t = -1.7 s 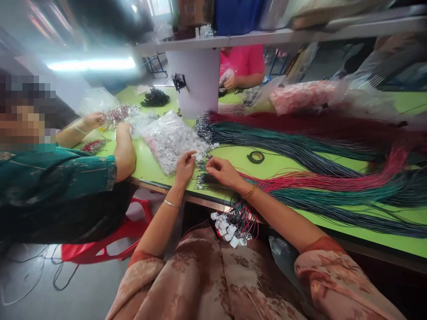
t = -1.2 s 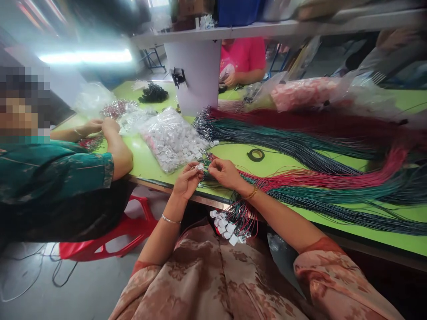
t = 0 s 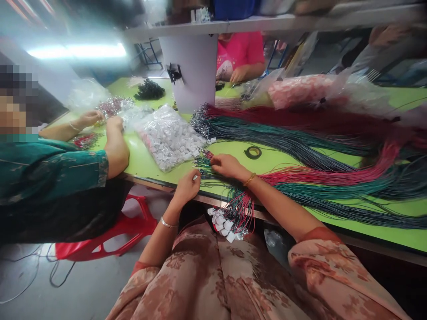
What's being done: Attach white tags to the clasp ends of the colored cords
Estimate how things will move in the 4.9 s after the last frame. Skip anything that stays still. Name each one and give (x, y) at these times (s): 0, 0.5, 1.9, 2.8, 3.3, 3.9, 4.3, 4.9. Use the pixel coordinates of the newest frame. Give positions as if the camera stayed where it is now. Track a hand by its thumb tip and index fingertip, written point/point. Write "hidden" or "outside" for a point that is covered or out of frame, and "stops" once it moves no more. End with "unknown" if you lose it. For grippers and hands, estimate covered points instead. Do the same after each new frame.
small white tag: (195, 178) (195, 173) (206, 171) (203, 169) (203, 168) (207, 169) (210, 170) (207, 178)
red cord with clasp: hidden hidden hidden (218, 153) (212, 161) (214, 167) (214, 170) (215, 177)
left hand: (202, 178)/(202, 177) (200, 173)/(198, 171) (207, 168)/(205, 168) (203, 166)/(201, 167) (204, 165)/(203, 165) (207, 165)/(206, 165) (211, 166)/(209, 167) (216, 181)/(215, 181)
right hand: (214, 166)/(213, 166) (216, 160)/(215, 160) (212, 173)/(215, 178) (221, 150)/(220, 152) (212, 163)/(217, 167) (215, 167)/(219, 172) (213, 170)/(218, 174) (213, 175)/(216, 178)

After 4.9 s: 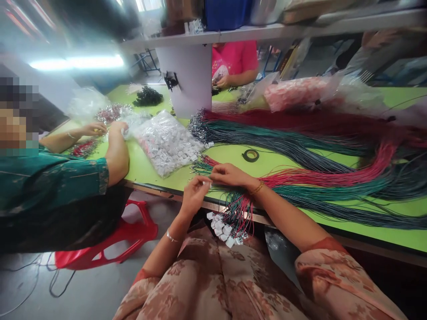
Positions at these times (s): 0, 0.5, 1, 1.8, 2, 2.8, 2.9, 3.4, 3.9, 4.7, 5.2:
small white tag: hidden (194, 157) (191, 153) (201, 178) (201, 180) (197, 186) (197, 184) (200, 179) stops
green cord with clasp: hidden hidden (205, 170) (206, 177) (206, 180) (210, 188) (210, 188) hidden hidden hidden hidden
left hand: (213, 186)/(212, 186) (195, 163)/(198, 161) (192, 158)/(193, 154) (204, 177)/(202, 175) (203, 180)/(203, 177) (202, 186)/(201, 184) (202, 184)/(200, 182) (200, 177)/(199, 176) (204, 177)/(202, 177) stops
right hand: (211, 180)/(214, 183) (210, 183)/(209, 186) (207, 174)/(207, 176) (208, 177)/(210, 180) (207, 180)/(208, 183) (213, 168)/(213, 168) (213, 167)/(212, 167) (208, 175)/(209, 176) (211, 180)/(212, 182) (212, 162)/(212, 163) (217, 159)/(218, 161)

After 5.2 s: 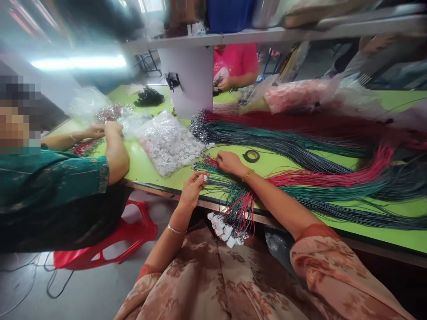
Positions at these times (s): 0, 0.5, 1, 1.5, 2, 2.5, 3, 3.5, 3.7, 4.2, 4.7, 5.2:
small white tag: (205, 178) (206, 177) (207, 174) (208, 174) (210, 175) (222, 202) hidden hidden hidden hidden hidden hidden
small white tag: hidden hidden hidden hidden hidden hidden hidden (193, 151) (196, 160) (202, 171) (204, 173) (205, 175)
red cord with clasp: (217, 160) (217, 160) (210, 158) (215, 172) (215, 176) (233, 196) hidden hidden hidden hidden hidden hidden
green cord with clasp: hidden hidden hidden hidden hidden hidden hidden hidden (209, 161) (208, 170) (210, 173) (209, 176)
left hand: (205, 175)/(205, 174) (207, 174)/(207, 173) (207, 171)/(205, 169) (207, 170)/(206, 169) (211, 172)/(210, 172) (229, 203)/(231, 203) (194, 160)/(198, 158) (193, 152)/(195, 150) (195, 157)/(198, 157) (202, 170)/(201, 169) (203, 171)/(202, 170) (206, 171)/(205, 173)
right hand: (218, 159)/(219, 161) (221, 156)/(220, 158) (212, 157)/(214, 160) (218, 175)/(221, 177) (216, 176)/(217, 179) (216, 173)/(216, 177) (214, 177)/(213, 179) (215, 168)/(217, 169) (211, 166)/(212, 167) (210, 174)/(211, 175) (212, 176)/(212, 176) (211, 178)/(210, 179)

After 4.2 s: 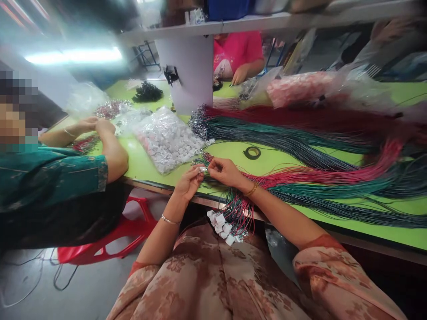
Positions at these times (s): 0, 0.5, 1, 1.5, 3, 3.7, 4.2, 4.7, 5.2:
small white tag: (202, 169) (203, 171) (205, 172) (200, 184) (209, 173) (206, 174) (209, 172) (211, 169) (213, 168)
green cord with clasp: (208, 167) (209, 171) (209, 173) (213, 187) hidden hidden hidden hidden hidden
red cord with clasp: hidden hidden hidden hidden hidden (216, 157) (221, 152) (219, 166) (218, 168)
left hand: (201, 168)/(200, 166) (202, 169)/(201, 168) (205, 169)/(205, 170) (203, 181)/(202, 181) (209, 170)/(207, 169) (206, 172)/(206, 171) (208, 169)/(208, 168) (211, 166)/(209, 166) (213, 165)/(211, 166)
right hand: (210, 172)/(211, 172) (212, 173)/(212, 174) (211, 175)/(210, 177) (208, 171)/(208, 173) (214, 170)/(216, 174) (218, 157)/(219, 160) (221, 152)/(221, 155) (220, 168)/(222, 171) (219, 168)/(222, 171)

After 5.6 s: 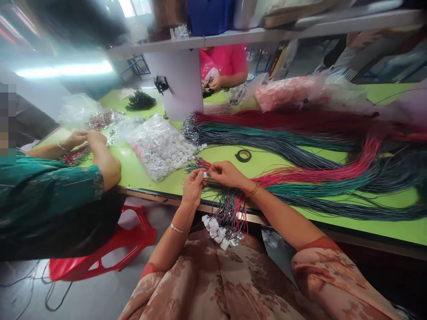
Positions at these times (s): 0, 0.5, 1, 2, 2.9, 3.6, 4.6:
small white tag: hidden hidden hidden (184, 160) (194, 179) (189, 189) (194, 179)
red cord with clasp: (210, 174) (209, 176) (234, 205) hidden hidden hidden hidden
green cord with clasp: hidden hidden hidden (202, 166) (200, 180) (203, 190) hidden
left hand: (205, 171)/(204, 171) (204, 174)/(203, 174) (229, 215)/(232, 215) (186, 161)/(186, 158) (196, 180)/(194, 177) (190, 193)/(193, 189) (194, 178)/(192, 177)
right hand: (210, 174)/(213, 178) (209, 177)/(210, 181) (204, 195)/(205, 194) (202, 166)/(204, 167) (201, 180)/(203, 185) (204, 176)/(203, 177) (204, 176)/(208, 180)

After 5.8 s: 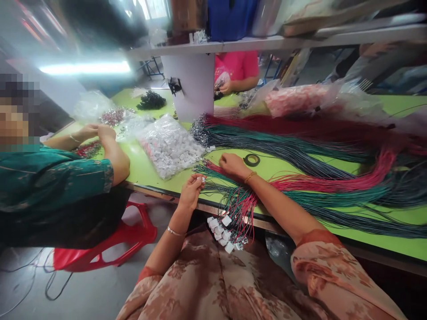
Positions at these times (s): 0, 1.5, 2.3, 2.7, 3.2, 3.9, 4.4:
small white tag: (203, 179) (211, 179) hidden hidden hidden hidden hidden
small white tag: hidden hidden hidden (199, 152) (197, 172) (202, 177) (198, 186)
red cord with clasp: (220, 165) (215, 179) hidden hidden hidden hidden hidden
green cord with clasp: hidden hidden hidden (211, 170) (204, 170) (206, 178) (211, 189)
left hand: (203, 178)/(201, 177) (212, 176)/(211, 176) (195, 164)/(201, 161) (194, 158)/(199, 154) (196, 171)/(193, 170) (202, 174)/(200, 173) (200, 183)/(198, 184)
right hand: (222, 161)/(221, 164) (216, 180)/(216, 182) (212, 179)/(210, 180) (213, 173)/(212, 174) (206, 173)/(206, 175) (206, 178)/(207, 181) (211, 175)/(211, 177)

